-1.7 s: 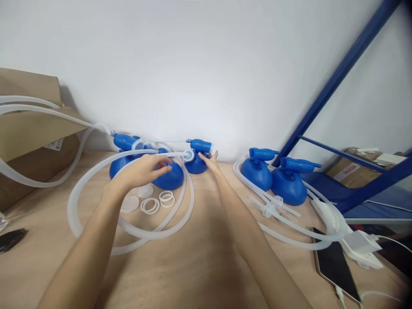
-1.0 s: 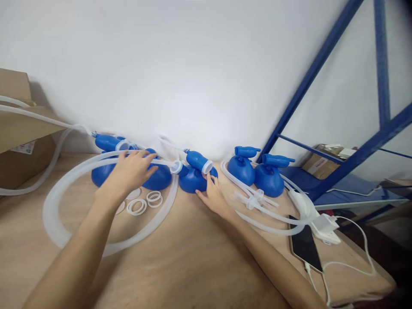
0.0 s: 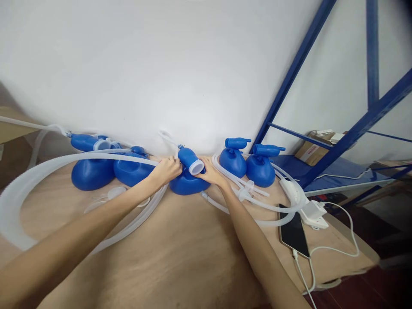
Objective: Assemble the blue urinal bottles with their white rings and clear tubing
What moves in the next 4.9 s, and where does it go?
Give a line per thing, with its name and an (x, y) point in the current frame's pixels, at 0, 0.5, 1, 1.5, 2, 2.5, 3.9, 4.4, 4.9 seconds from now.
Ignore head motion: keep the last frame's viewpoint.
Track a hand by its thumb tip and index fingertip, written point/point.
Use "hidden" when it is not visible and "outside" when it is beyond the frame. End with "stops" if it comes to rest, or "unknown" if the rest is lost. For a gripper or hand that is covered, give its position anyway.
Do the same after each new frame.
blue funnel receiver: (189, 159) (190, 160) (190, 160) (191, 160) (191, 161) (191, 163) (190, 161) (204, 158) (199, 162)
long clear tube: (9, 210) (0, 214) outside outside (1, 204) (1, 204) (1, 204) (1, 204) (111, 139)
white ring: hidden hidden hidden (162, 168) (166, 171) (152, 168) hidden hidden hidden
clear silicone funnel insert: (197, 167) (197, 169) (197, 168) (198, 168) (200, 170) (200, 172) (205, 163) (219, 158) (221, 165)
white ring: hidden hidden hidden hidden hidden hidden (202, 163) (217, 157) (218, 164)
left hand: (174, 165)/(176, 168) (177, 166)/(170, 163) (165, 165)/(166, 166) (132, 162)/(133, 152) (174, 171)/(159, 179) (158, 171)/(140, 177) (165, 180)/(163, 171) (169, 173)/(167, 162) (181, 166)/(183, 153)
right hand: (192, 173)/(193, 159) (192, 173)/(192, 160) (190, 173)/(192, 161) (192, 173)/(194, 162) (192, 175)/(194, 167) (192, 176)/(195, 167) (191, 169)/(196, 158) (207, 163)/(209, 159) (210, 164)/(202, 153)

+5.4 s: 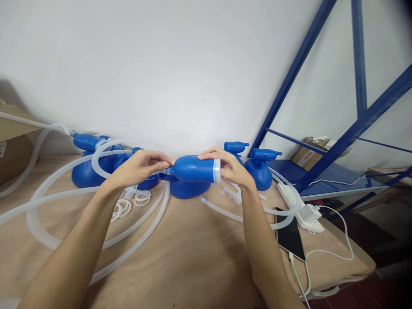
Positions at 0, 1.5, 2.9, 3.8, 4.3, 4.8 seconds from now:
blue funnel receiver: (195, 169) (201, 160) (210, 165) (213, 155) (190, 174) (194, 171)
long clear tube: (95, 160) (94, 178) (90, 201) (107, 168) (136, 261) (136, 261)
clear silicone funnel insert: (218, 171) (226, 154) (241, 157) (246, 158) (224, 159) (232, 153)
white ring: (216, 170) (222, 154) (235, 157) (241, 158) (219, 159) (218, 160)
left hand: (173, 164)/(171, 167) (179, 161)/(173, 164) (191, 178)/(190, 179) (195, 169)/(173, 180) (189, 194)/(189, 167) (190, 191)/(188, 163)
right hand: (207, 167)/(197, 161) (213, 161)/(215, 158) (213, 166)/(221, 153) (218, 162)/(234, 152) (208, 158)/(197, 148) (241, 137)/(223, 143)

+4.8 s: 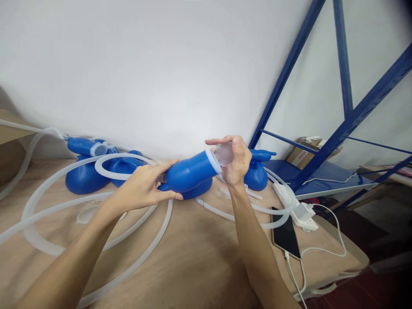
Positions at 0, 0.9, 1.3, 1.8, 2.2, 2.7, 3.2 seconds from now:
blue funnel receiver: (189, 173) (132, 145) (139, 164) (146, 169) (119, 157) (103, 143) (110, 123)
long clear tube: (99, 166) (99, 166) (99, 166) (99, 166) (99, 166) (99, 166) (131, 255)
clear silicone funnel insert: (223, 154) (127, 214) (114, 213) stops
white ring: (213, 161) (152, 131) (162, 158) (163, 168) (164, 180) (119, 216) (130, 218)
left hand: (185, 193)/(184, 165) (134, 164)/(123, 139) (134, 178)/(135, 152) (150, 184)/(152, 160) (128, 171)/(123, 144) (112, 150)/(100, 124) (122, 133)/(109, 110)
right hand: (233, 139)/(217, 145) (130, 216)/(126, 203) (161, 159)/(166, 157) (158, 171)/(168, 178) (163, 195)/(173, 198) (112, 229)/(122, 219) (151, 219)/(151, 204)

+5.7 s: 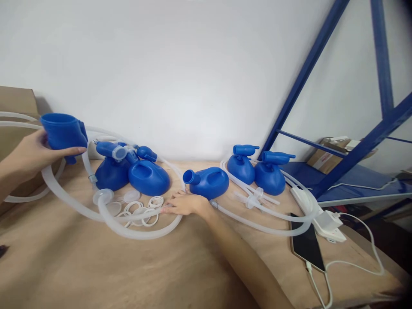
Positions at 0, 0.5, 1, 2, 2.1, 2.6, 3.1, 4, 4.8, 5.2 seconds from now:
blue urinal bottle: (209, 183) (209, 183) (209, 183) (204, 178) (206, 175) (214, 164) (210, 167) (207, 162) stops
blue funnel receiver: (64, 134) (68, 142) (72, 149) (182, 146) (189, 149) (227, 142) (215, 147) stops
blue urinal bottle: (149, 178) (149, 178) (149, 178) (149, 178) (149, 178) (149, 178) (150, 178) (167, 170) (202, 185) (196, 187)
long clear tube: (143, 235) (143, 249) (164, 241) stops
long clear tube: (58, 191) (58, 191) (58, 191) (58, 191) (58, 191) (58, 191) (58, 191) (68, 193) (78, 227) (78, 226)
right hand: (160, 210)/(164, 207) (168, 218)/(164, 202) (176, 208)/(164, 190) (194, 172)/(202, 164) (194, 169)/(201, 163) (216, 152)/(225, 151) (210, 156)/(215, 156) (167, 161)/(168, 154) (199, 172)/(195, 166) (196, 175)/(192, 169)

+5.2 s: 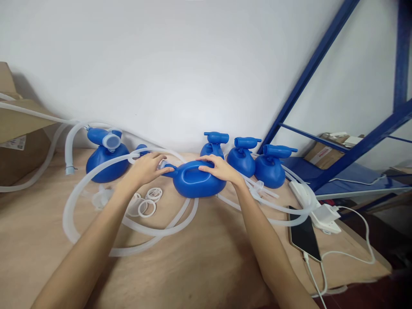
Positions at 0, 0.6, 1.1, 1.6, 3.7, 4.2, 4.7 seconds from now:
blue urinal bottle: (198, 179) (196, 177) (204, 179) (209, 181) (209, 165) (212, 176) (216, 183)
long clear tube: (68, 219) (65, 231) (70, 226) (70, 226) hidden (123, 260) (118, 257)
white ring: (162, 165) (163, 160) (168, 170) (173, 166) hidden hidden hidden
left hand: (172, 164)/(167, 159) (152, 152)/(155, 157) (163, 181)/(169, 168) (180, 168)/(164, 173) unknown
right hand: (198, 166)/(193, 160) (199, 167)/(195, 160) (207, 165)/(202, 159) (212, 164)/(206, 158) (214, 151)/(214, 145) (218, 169)/(216, 162) (213, 165)/(211, 149)

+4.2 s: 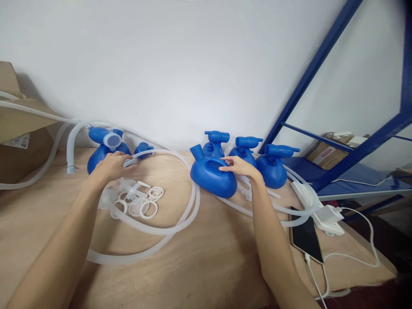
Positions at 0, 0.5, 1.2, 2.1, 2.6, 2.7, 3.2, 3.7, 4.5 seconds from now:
blue funnel receiver: (143, 150) (143, 150) (138, 150) (175, 154) (199, 156) (198, 159) (196, 160) (196, 160) (200, 172)
long clear tube: (122, 259) (118, 255) (110, 248) (108, 245) (61, 202) (61, 204) (59, 206) (66, 208) (77, 215)
right hand: (218, 169)/(216, 162) (213, 164)/(211, 148) (132, 143)/(138, 143) (169, 172)/(174, 134) (192, 172)/(187, 140) (192, 174)/(186, 142) (192, 172)/(184, 145) (192, 172)/(183, 149) (198, 183)/(185, 160)

